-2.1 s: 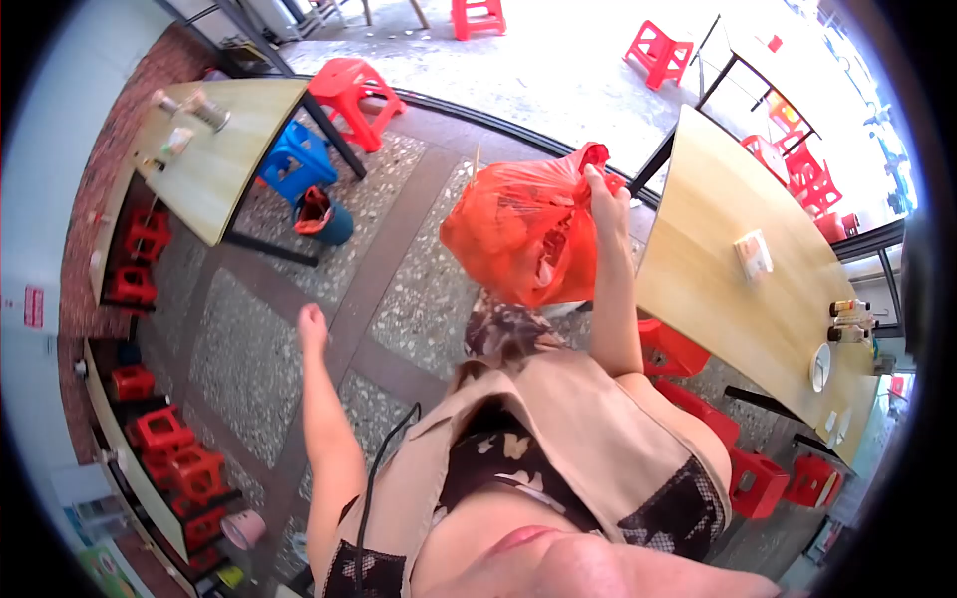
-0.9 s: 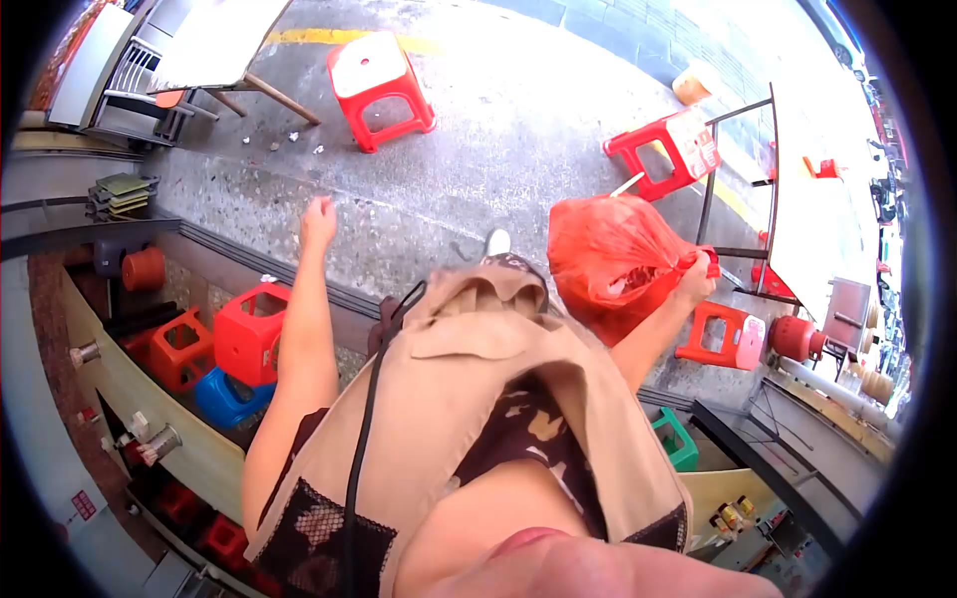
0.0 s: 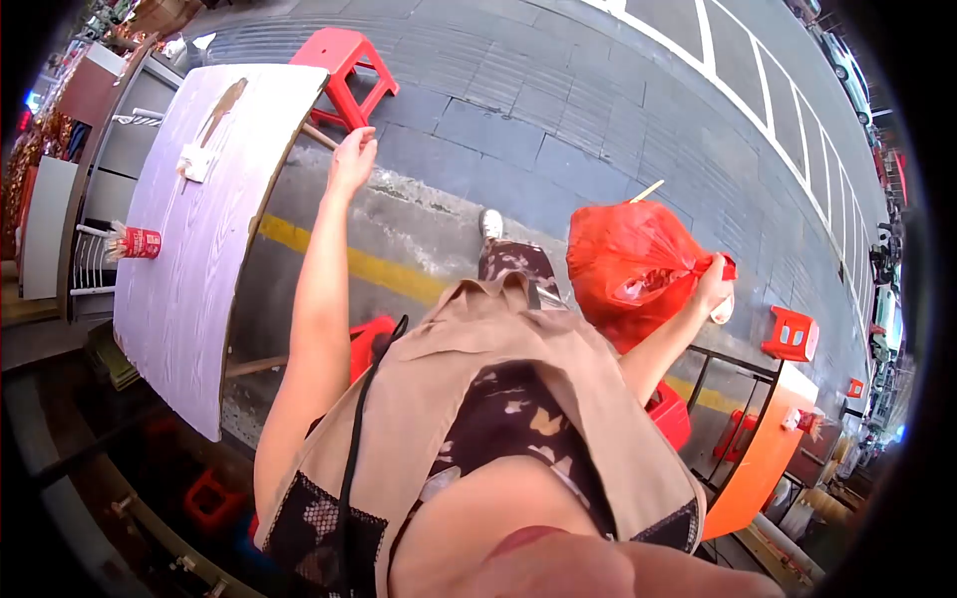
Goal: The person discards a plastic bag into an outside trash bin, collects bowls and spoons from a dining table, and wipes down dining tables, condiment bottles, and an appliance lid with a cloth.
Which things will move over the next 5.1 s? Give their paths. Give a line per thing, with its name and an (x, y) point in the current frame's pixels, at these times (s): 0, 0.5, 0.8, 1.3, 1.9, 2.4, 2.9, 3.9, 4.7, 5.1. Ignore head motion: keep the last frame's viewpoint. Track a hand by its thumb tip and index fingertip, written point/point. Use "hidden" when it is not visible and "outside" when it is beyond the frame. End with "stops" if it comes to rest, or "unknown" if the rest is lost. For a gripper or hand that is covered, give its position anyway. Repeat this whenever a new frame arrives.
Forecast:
red plastic trash bag: (636, 272) (542, 6) outside outside outside outside outside hidden hidden hidden
left hand: (373, 142)/(370, 130) (293, 61)/(285, 54) outside outside outside outside outside (521, 1)/(526, 5) (481, 434)/(465, 465) (418, 557)/(402, 569)
right hand: (718, 251)/(711, 258) outside outside outside outside outside outside (395, 29)/(393, 40) (502, 409)/(505, 431) (399, 558)/(390, 554)

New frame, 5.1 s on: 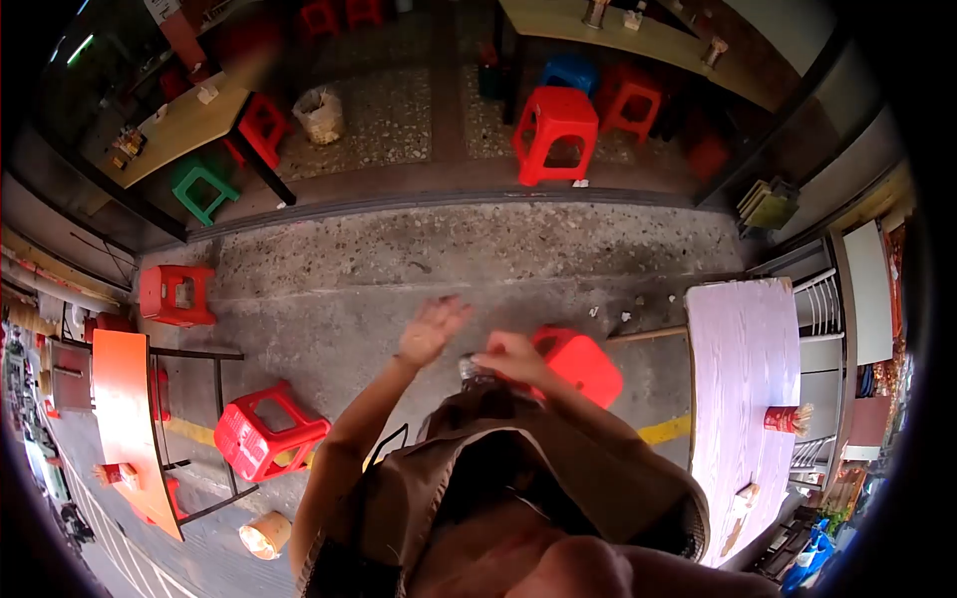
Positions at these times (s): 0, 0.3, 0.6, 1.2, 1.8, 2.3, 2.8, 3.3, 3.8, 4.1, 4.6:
left hand: (443, 337)/(455, 311) (300, 319)/(286, 309) (342, 151)/(337, 149) (337, 52)/(334, 55) outside outside outside outside outside outside (297, 3)/(295, 6)
right hand: (475, 364)/(486, 357) (421, 151)/(428, 153) (488, 157)/(498, 160) (443, 42)/(446, 44) (430, 5)/(434, 6) outside outside outside outside outside (265, 20)/(267, 20)

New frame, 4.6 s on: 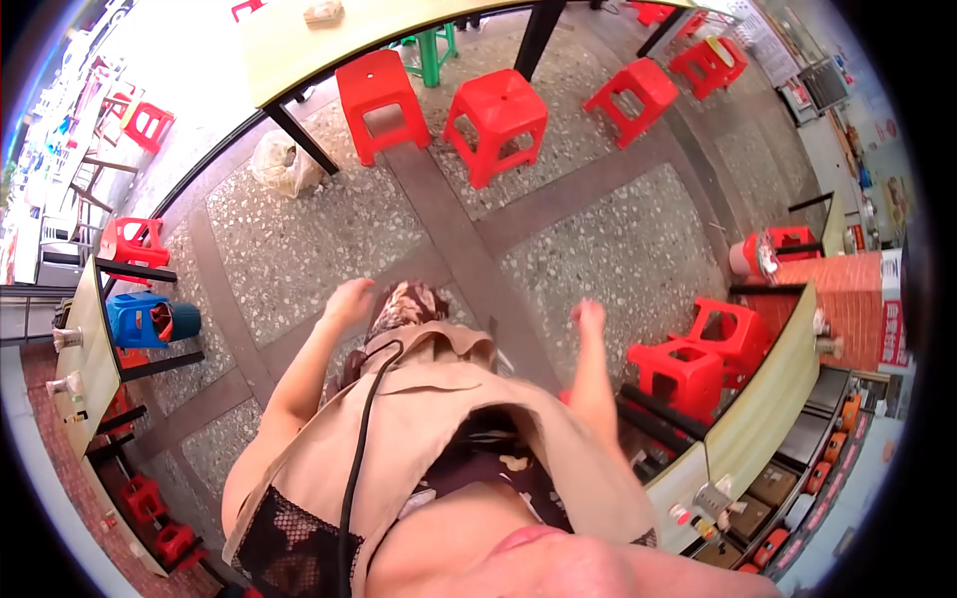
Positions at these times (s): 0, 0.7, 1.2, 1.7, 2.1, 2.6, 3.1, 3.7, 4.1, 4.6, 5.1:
white paper napkin: hidden outside outside outside outside outside (620, 12) (638, 29) (631, 37) outside outside
left hand: (368, 297)/(371, 284) (337, 13)/(316, 6) outside outside outside outside outside outside outside outside outside
right hand: (581, 299)/(576, 305) (575, 207)/(571, 214) (560, 68)/(560, 73) (616, 46)/(615, 50) outside outside (620, 3)/(622, 9) (643, 23)/(644, 25) (637, 31)/(634, 30) outside outside

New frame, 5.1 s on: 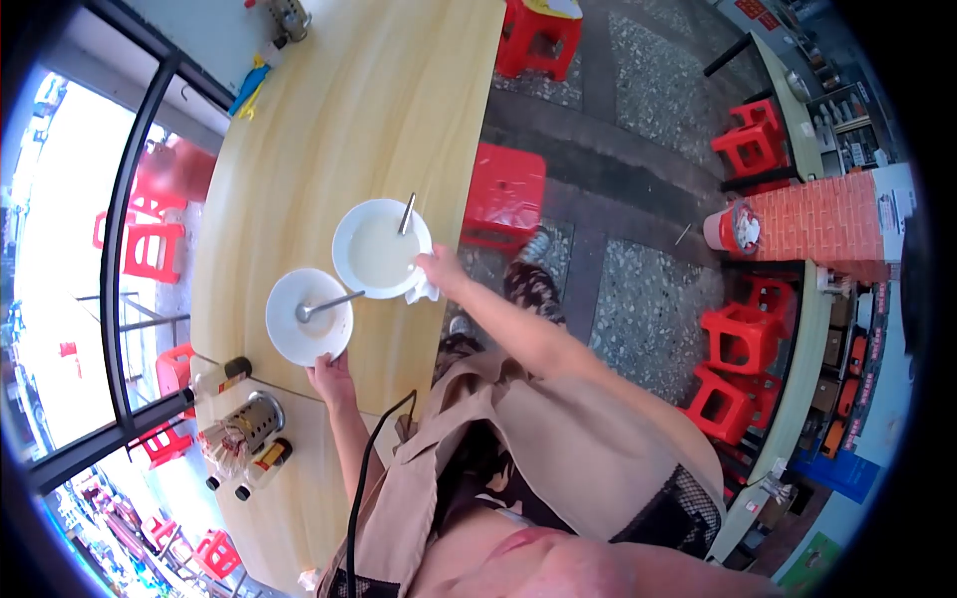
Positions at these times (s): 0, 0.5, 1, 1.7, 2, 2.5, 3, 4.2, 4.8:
nearly empty white bowl: (309, 317) (392, 196) (616, 44) (732, 31) (738, 18) (741, 12) (755, 37) (773, 42) hidden
white bowl of soy milk: (381, 248) (532, 150) (717, 91) (767, 51) (763, 29) (764, 15) (777, 39) (770, 44) (769, 44)
metal spoon: (326, 305) (415, 208) (621, 60) (735, 39) hidden hidden hidden (769, 37) (768, 41)
metal spoon: (407, 214) (563, 125) (735, 95) (781, 60) (773, 36) (773, 22) (787, 47) (779, 51) (776, 50)
white paper napkin: (423, 290) (543, 209) (706, 133) (766, 75) (763, 48) (762, 26) (770, 42) (760, 41) hidden
left hand: (327, 354)/(311, 340) (402, 242)/(385, 220) (618, 56)/(606, 47) (726, 24)/(724, 24) (741, 19)/(738, 19) (745, 11)/(744, 13) (754, 32)/(756, 36) (765, 32)/(763, 32) (764, 36)/(761, 36)
right hand: (417, 258)/(414, 255) (560, 167)/(554, 168) (727, 114)/(720, 114) (774, 66)/(771, 67) (770, 40)/(767, 40) (768, 23)/(767, 23) (779, 43)/(778, 45) (770, 45)/(769, 50) (770, 47)/(770, 50)

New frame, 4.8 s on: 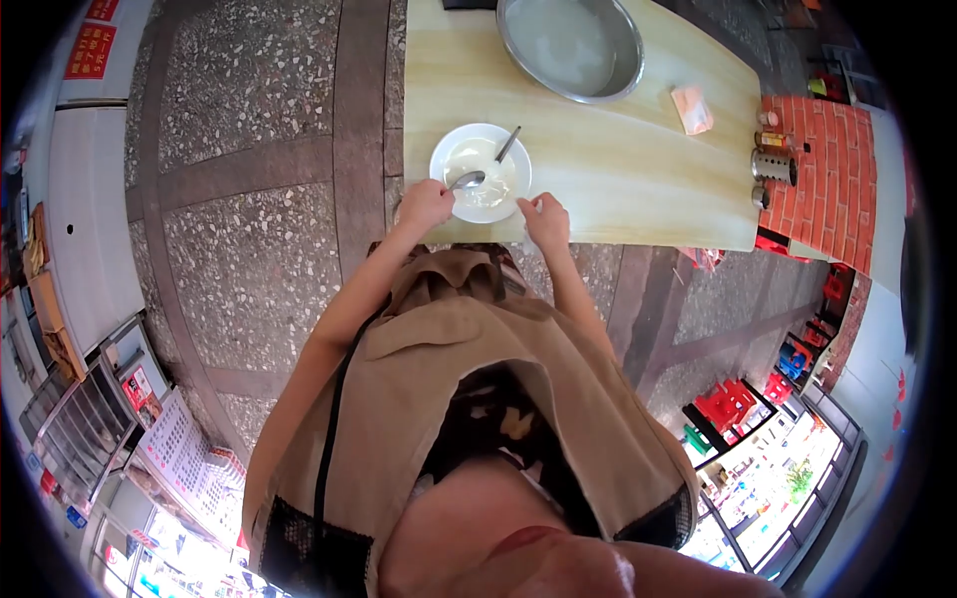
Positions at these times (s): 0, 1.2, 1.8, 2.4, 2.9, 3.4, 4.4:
metal spoon: (465, 181) (444, 157) (444, 157) (444, 157) (444, 157) (444, 157) hidden
white paper napkin: hidden (429, 136) (350, 215) (565, 177) (609, 168) (657, 149) (672, 153)
black and yellow cloth: (470, 4) (470, 4) (452, 14) (635, 221) (633, 199) (722, 217) (724, 225)
left hand: (448, 195)/(449, 206) (420, 153)/(410, 134) (342, 229)/(332, 215) (552, 182)/(563, 160) (599, 171)/(604, 155) (649, 157)/(653, 141) (667, 157)/(666, 144)
right hand: (520, 201)/(535, 209) (478, 91)/(494, 66) (425, 16)/(434, 12) (624, 232)/(635, 220) (621, 222)/(632, 200) (722, 222)/(732, 217) (729, 242)/(736, 228)

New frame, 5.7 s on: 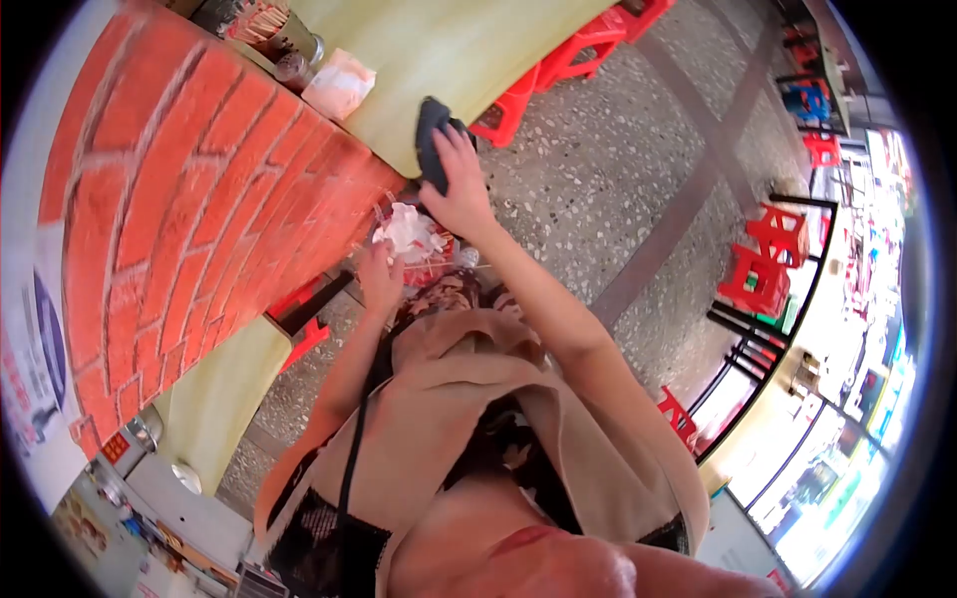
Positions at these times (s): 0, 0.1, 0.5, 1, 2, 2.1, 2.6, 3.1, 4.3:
black and yellow cloth: (440, 144) (413, 122) (492, 27) (413, 90) (372, 1) outside outside outside outside
left hand: (399, 257)/(388, 239) (400, 246)/(390, 231) (378, 151)/(370, 160) (369, 163)/(368, 178) (412, 67)/(387, 78) (412, 66)/(386, 75) (400, 21)/(377, 21) stops
right hand: (426, 188)/(436, 138) (392, 164)/(394, 122) (496, 42)/(483, 24) (430, 112)/(410, 99) (396, 9)/(380, 5) outside outside (295, 7)/(277, 8) outside

